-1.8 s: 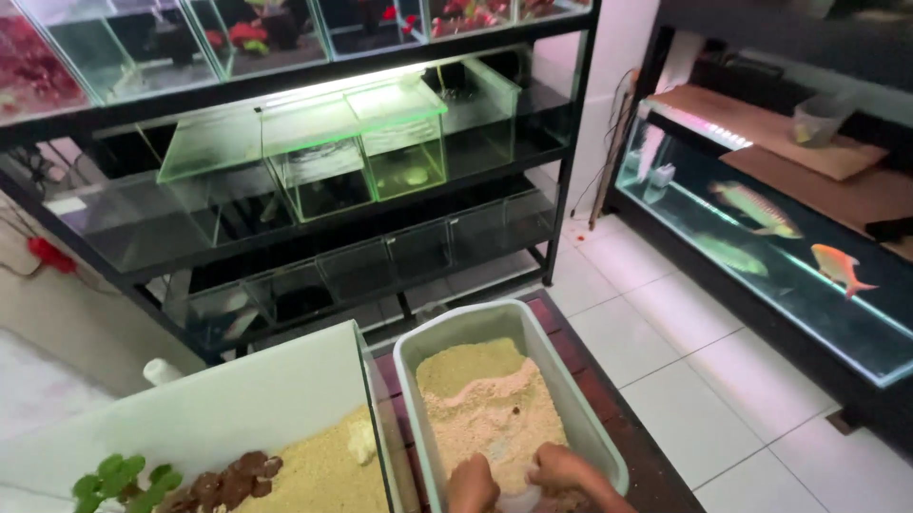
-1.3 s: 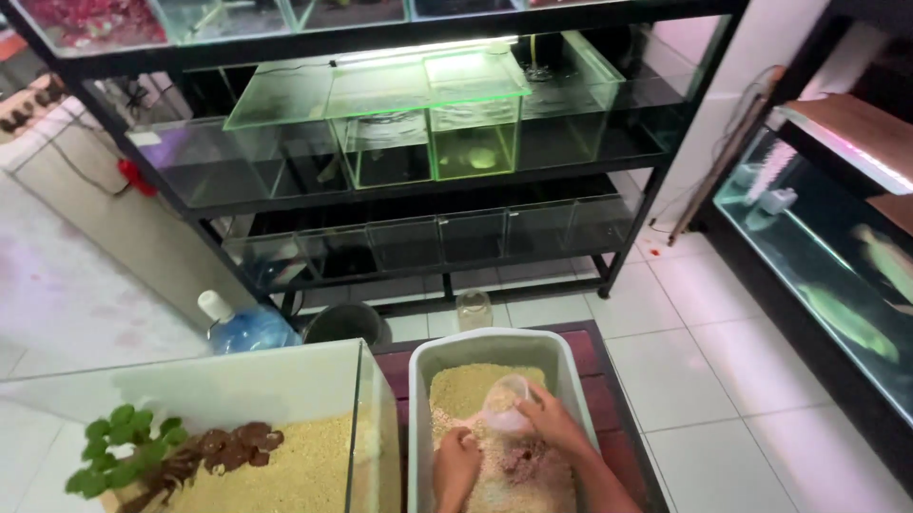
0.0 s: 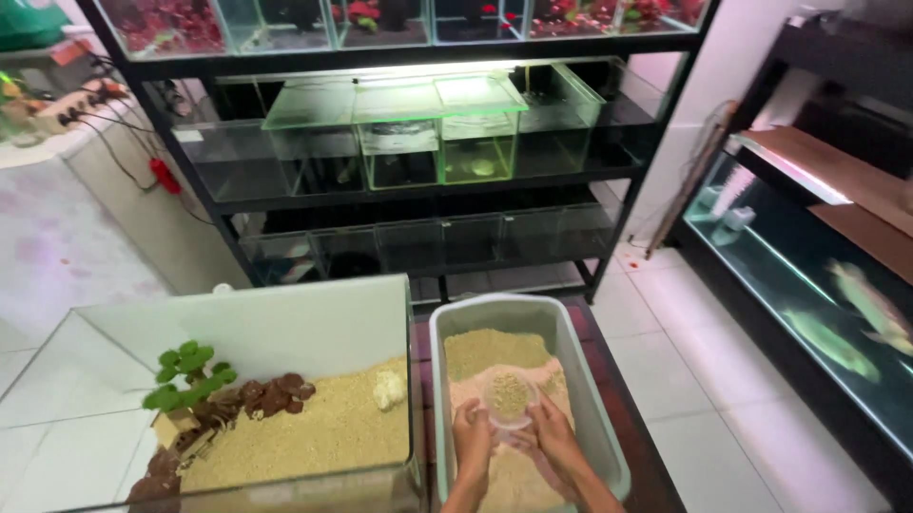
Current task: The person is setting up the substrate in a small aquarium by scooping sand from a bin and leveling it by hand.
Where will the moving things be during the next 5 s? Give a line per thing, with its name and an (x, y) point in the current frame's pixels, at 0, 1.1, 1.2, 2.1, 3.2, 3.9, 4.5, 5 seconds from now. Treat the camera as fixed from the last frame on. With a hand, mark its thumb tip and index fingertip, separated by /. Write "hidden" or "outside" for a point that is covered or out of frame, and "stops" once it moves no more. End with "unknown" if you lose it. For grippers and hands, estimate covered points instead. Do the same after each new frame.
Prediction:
clear plastic cup: (509, 399) (470, 392) (401, 399) (187, 435) (290, 397) (295, 414) (290, 416) (281, 456)
left hand: (481, 412)/(480, 398) (420, 402)/(422, 380) (346, 419)/(352, 396) (130, 436)/(149, 413) (242, 359)/(232, 373) (232, 355)/(241, 359) (234, 366)/(248, 363) (259, 377)/(249, 364)
right hand: (530, 402)/(525, 383) (459, 442)/(514, 361) (392, 460)/(452, 366) (131, 494)/(200, 380) (270, 413)/(295, 375) (286, 432)/(300, 396) (278, 445)/(290, 400) (284, 386)/(268, 383)

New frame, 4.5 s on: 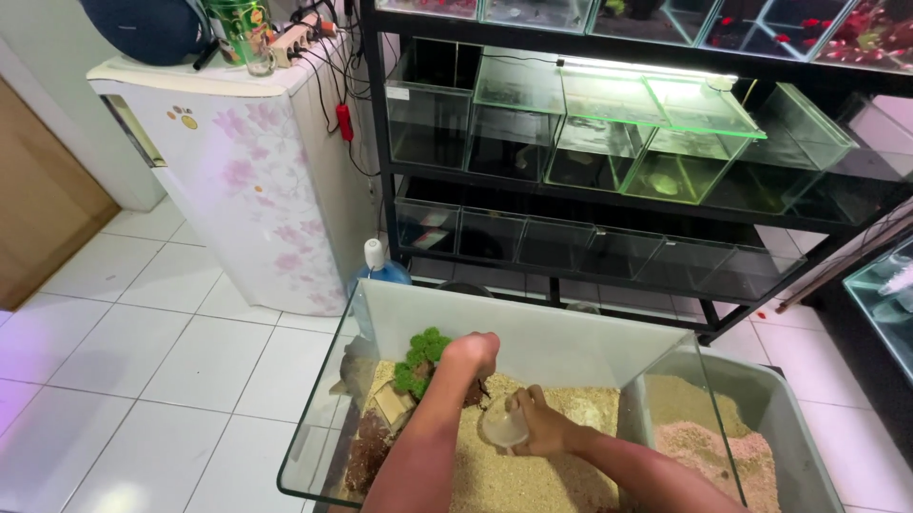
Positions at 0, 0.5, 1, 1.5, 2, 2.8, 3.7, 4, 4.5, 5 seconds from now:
clear plastic cup: (504, 423) (498, 464) stops
left hand: (476, 366)/(481, 363) (495, 382)/(478, 363) (480, 384)/(477, 352) (500, 376)/(492, 347) (492, 378)/(493, 361) (482, 391)/(483, 372) (475, 379)/(478, 380) (482, 380)/(483, 375) stops
right hand: (505, 456)/(510, 409) (500, 391)/(480, 381) (479, 380)/(475, 381) (486, 378)/(490, 374) (491, 395)/(487, 397) (497, 408)/(500, 404) (510, 429)/(491, 417) (513, 431)/(489, 414) (508, 430)/(503, 410) (514, 416)/(499, 375)

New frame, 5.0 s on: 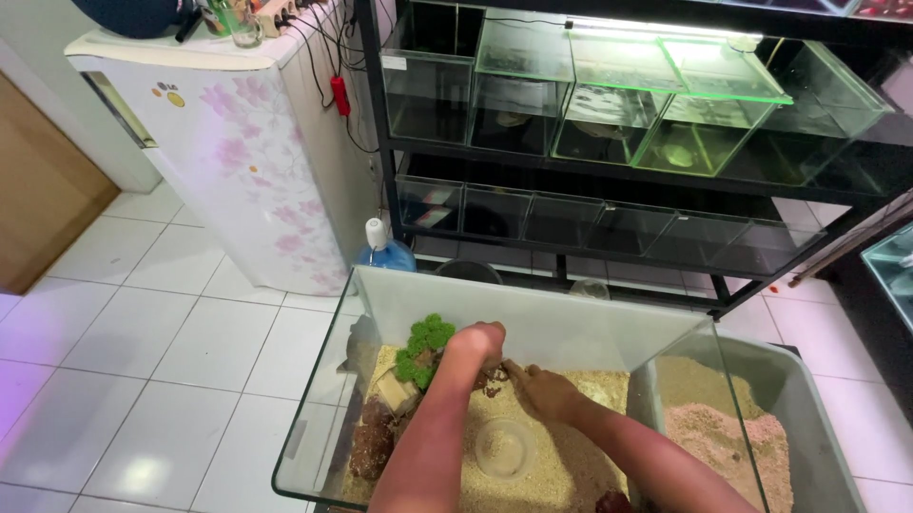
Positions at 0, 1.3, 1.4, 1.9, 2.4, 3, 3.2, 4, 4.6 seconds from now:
right hand: (519, 396)/(504, 354) (518, 398)/(513, 367) (528, 403)/(506, 364) (523, 394)/(512, 367) (507, 374)/(506, 390) (516, 389)/(521, 389) (512, 393)/(501, 368) (495, 382)/(505, 392) (494, 378)/(505, 388)

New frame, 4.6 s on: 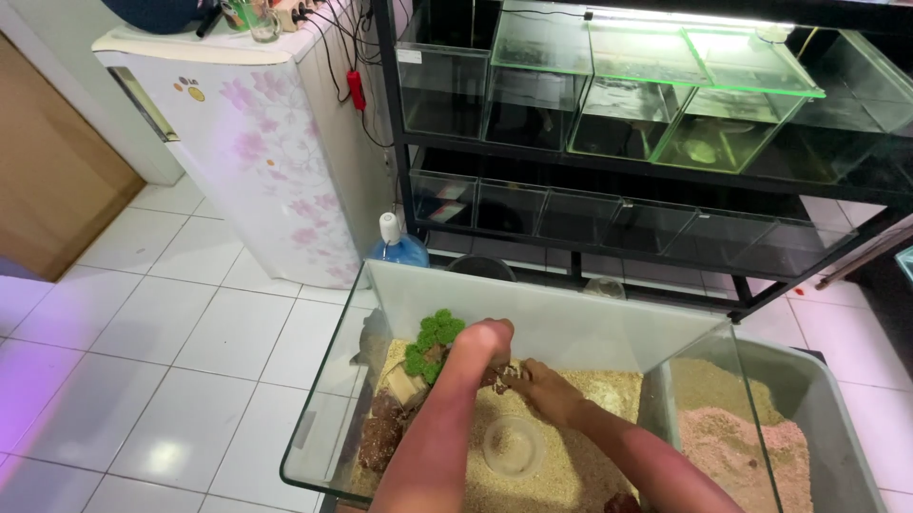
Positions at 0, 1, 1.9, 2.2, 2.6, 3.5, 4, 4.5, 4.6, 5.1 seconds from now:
left hand: (493, 357)/(498, 353) (494, 362)/(494, 355) (491, 357)/(497, 352) (494, 362)/(496, 349) (500, 364)/(498, 348) (518, 354)/(526, 340) (580, 395)/(579, 384) (565, 393)/(594, 378) (614, 437)/(624, 371) (603, 446)/(636, 405)
right hand: (503, 377)/(515, 387) (521, 416)/(499, 395) (521, 406)/(511, 410) (510, 397)/(505, 401) (526, 386)/(520, 379) (549, 404)/(547, 401) (627, 423)/(599, 399) outside/(591, 472) (634, 495)/(613, 445) (633, 508)/(611, 454)

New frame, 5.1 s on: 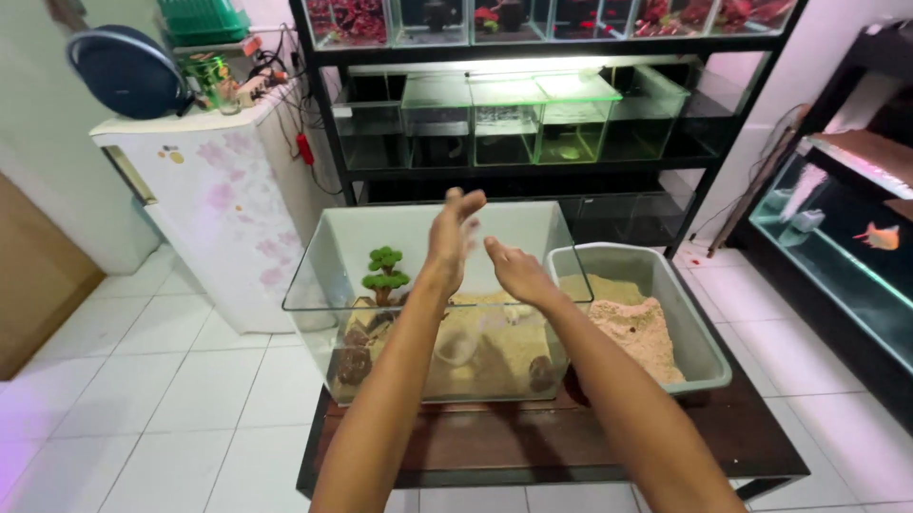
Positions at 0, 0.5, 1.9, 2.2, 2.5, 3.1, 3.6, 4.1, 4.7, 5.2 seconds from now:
clear plastic cup: (455, 346) (455, 346) (485, 306) (496, 308) (493, 306) (459, 283) (455, 296) (447, 284) stops
left hand: (452, 188)/(479, 192) (423, 239)/(427, 232) (453, 230)/(444, 243) (446, 250)/(434, 261) (447, 259)/(442, 263) (450, 262)/(452, 265) (440, 261)/(445, 263) (432, 250)/(435, 253) stops
right hand: (484, 236)/(486, 245) (494, 269)/(487, 264) (467, 296)/(490, 288) (474, 297)/(495, 290) (472, 294)/(495, 291) (464, 233)/(467, 263) (487, 322)/(499, 320) (465, 306)/(463, 301) (447, 311)/(446, 295) (451, 318)/(455, 294)

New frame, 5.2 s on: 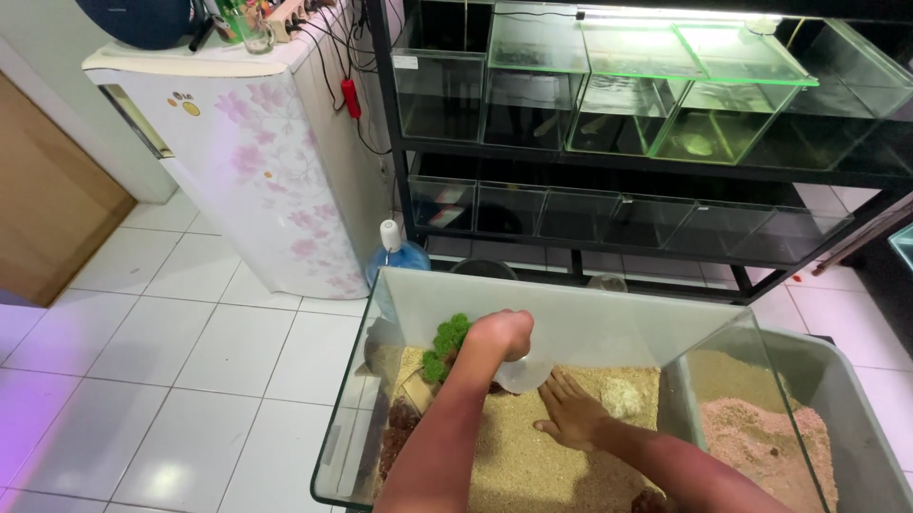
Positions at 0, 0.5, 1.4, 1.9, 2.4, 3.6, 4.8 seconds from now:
clear plastic cup: (524, 369) (525, 369) (595, 365) (675, 494) (659, 504) outside (789, 466)
left hand: (511, 339)/(516, 339) (511, 340)/(519, 340) (577, 335)/(573, 324) (645, 474)/(656, 452) (591, 485)/(606, 447) outside (773, 459)/(758, 451)
right hand: (529, 424)/(534, 378) (571, 427)/(575, 377) (645, 361)/(624, 346) (708, 487)/(700, 465) (686, 483)/(682, 479) outside (814, 482)/(797, 451)

